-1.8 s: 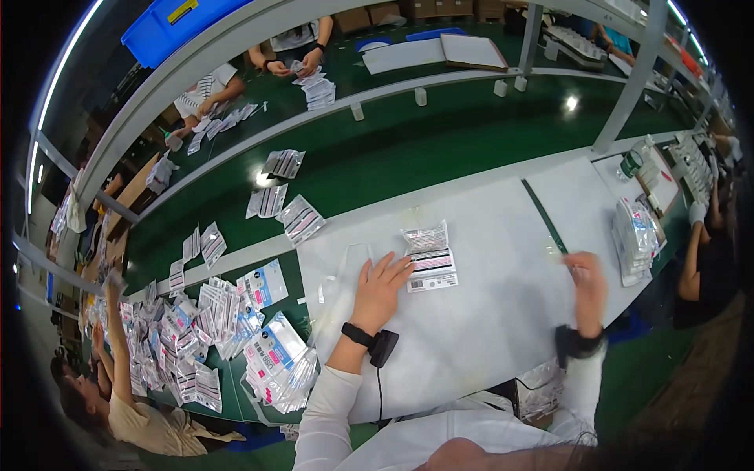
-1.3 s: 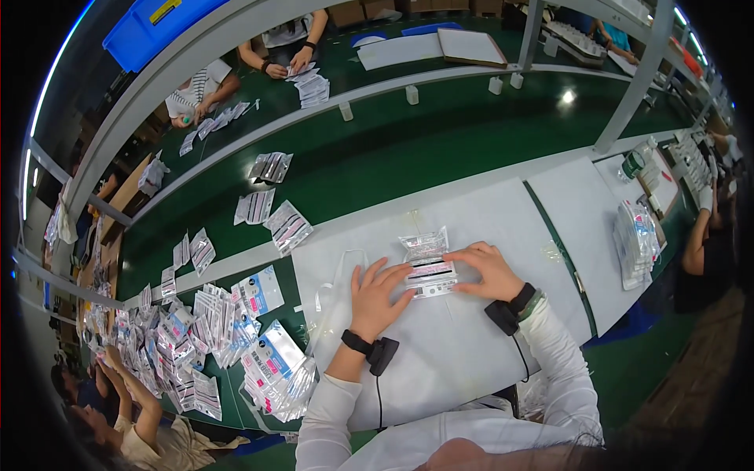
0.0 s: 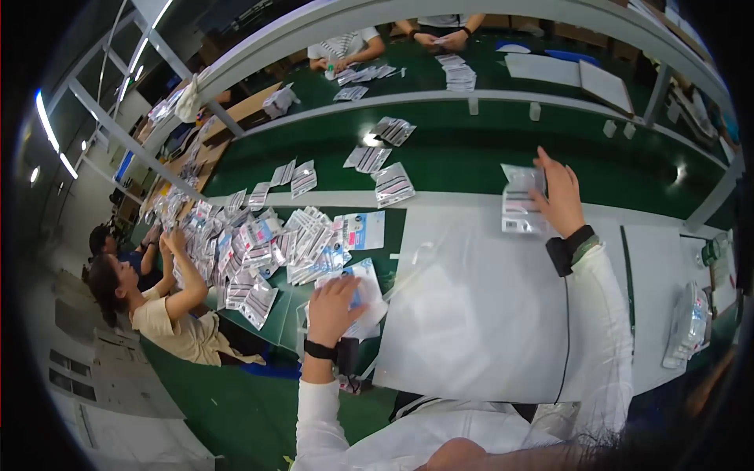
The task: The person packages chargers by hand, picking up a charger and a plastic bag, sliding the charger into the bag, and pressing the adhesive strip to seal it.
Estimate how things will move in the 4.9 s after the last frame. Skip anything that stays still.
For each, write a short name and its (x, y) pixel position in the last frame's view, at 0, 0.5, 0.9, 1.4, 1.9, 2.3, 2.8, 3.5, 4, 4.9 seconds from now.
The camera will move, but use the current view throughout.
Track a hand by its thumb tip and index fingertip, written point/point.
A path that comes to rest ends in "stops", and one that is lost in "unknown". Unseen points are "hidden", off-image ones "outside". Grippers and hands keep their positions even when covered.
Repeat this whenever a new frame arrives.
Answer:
printed plastic bag: (523, 200) (539, 182) stops
printed plastic bag: (357, 294) (353, 296) (504, 275) (517, 277) (513, 277) (513, 283) (514, 276) (530, 271) (524, 272) (517, 256)
small white charger: (535, 112) (535, 112) (535, 112) (535, 112) (535, 112) (535, 112) (535, 112) (468, 107) (484, 129) (562, 260)
left hand: (356, 298)/(355, 286) (352, 287)/(350, 279) (499, 256)/(492, 240) (510, 296)/(516, 282) (500, 318)/(501, 312) (497, 295)/(508, 285) (506, 286)/(518, 276) (518, 282)/(533, 264) (512, 283)/(529, 270) (517, 274)/(523, 268)
right hand: (532, 197)/(536, 153) (541, 251)/(553, 221) (520, 265)/(530, 234) (533, 258)/(534, 234) (517, 304)/(506, 259) (513, 322)/(504, 257) (511, 311)/(509, 246) (486, 115)/(476, 106) (513, 140)/(506, 133) (525, 298)/(529, 274)

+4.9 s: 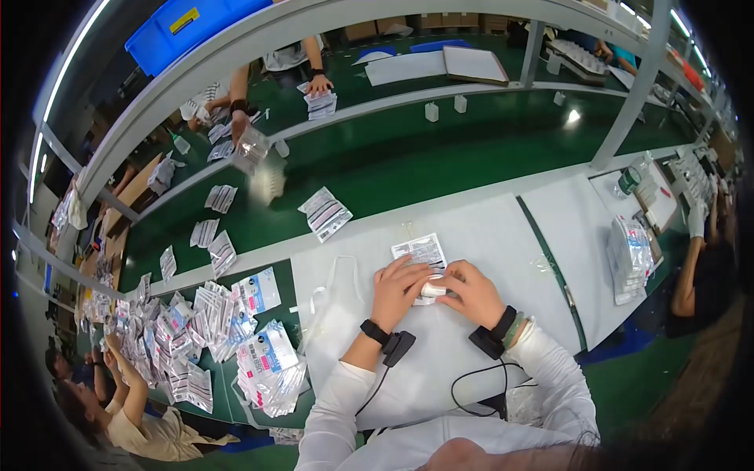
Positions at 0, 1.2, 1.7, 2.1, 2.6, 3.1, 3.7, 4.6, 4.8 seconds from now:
printed plastic bag: (421, 264) (427, 270) (426, 272) (427, 271) (423, 267) (423, 274) (437, 269) (424, 276) (425, 273)
left hand: (425, 282)/(431, 274) (410, 292)/(415, 274) (394, 299)/(412, 284) (388, 300)/(409, 286) (389, 303)/(411, 294) (390, 303)/(412, 294) (386, 299)/(413, 290) (390, 301)/(408, 284) (398, 303)/(408, 283)
right hand: (442, 302)/(436, 279) (450, 283)/(439, 271) (452, 285)/(441, 274) (464, 277)/(453, 269) (416, 306)/(420, 299) (460, 300)/(466, 294) (553, 400)/(556, 400) (461, 275)/(437, 272) (461, 285)/(442, 271)

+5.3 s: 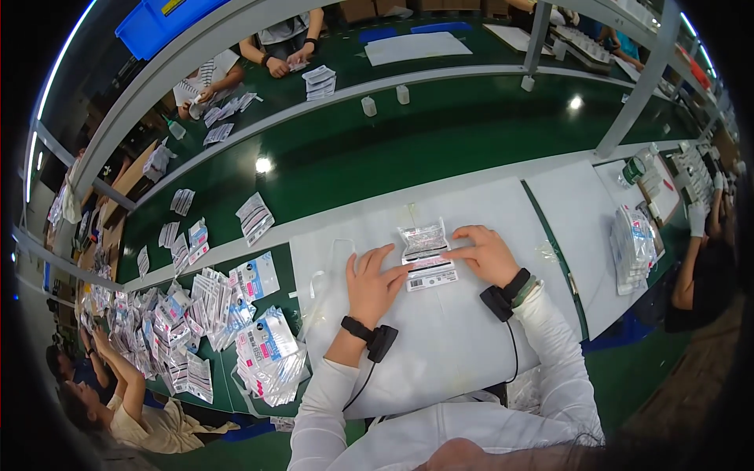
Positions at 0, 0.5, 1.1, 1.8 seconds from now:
printed plastic bag: (426, 256) (419, 252) (432, 122) (432, 122)
printed plastic bag: (265, 338) (265, 338) (272, 331) (413, 264)
left hand: (404, 276)/(408, 262) (345, 307)/(345, 293) (281, 321)/(273, 310) (351, 232)/(350, 225)
right hand: (459, 259)/(446, 255) (434, 238)/(409, 209) (436, 220)/(436, 191) (428, 252)/(419, 224)

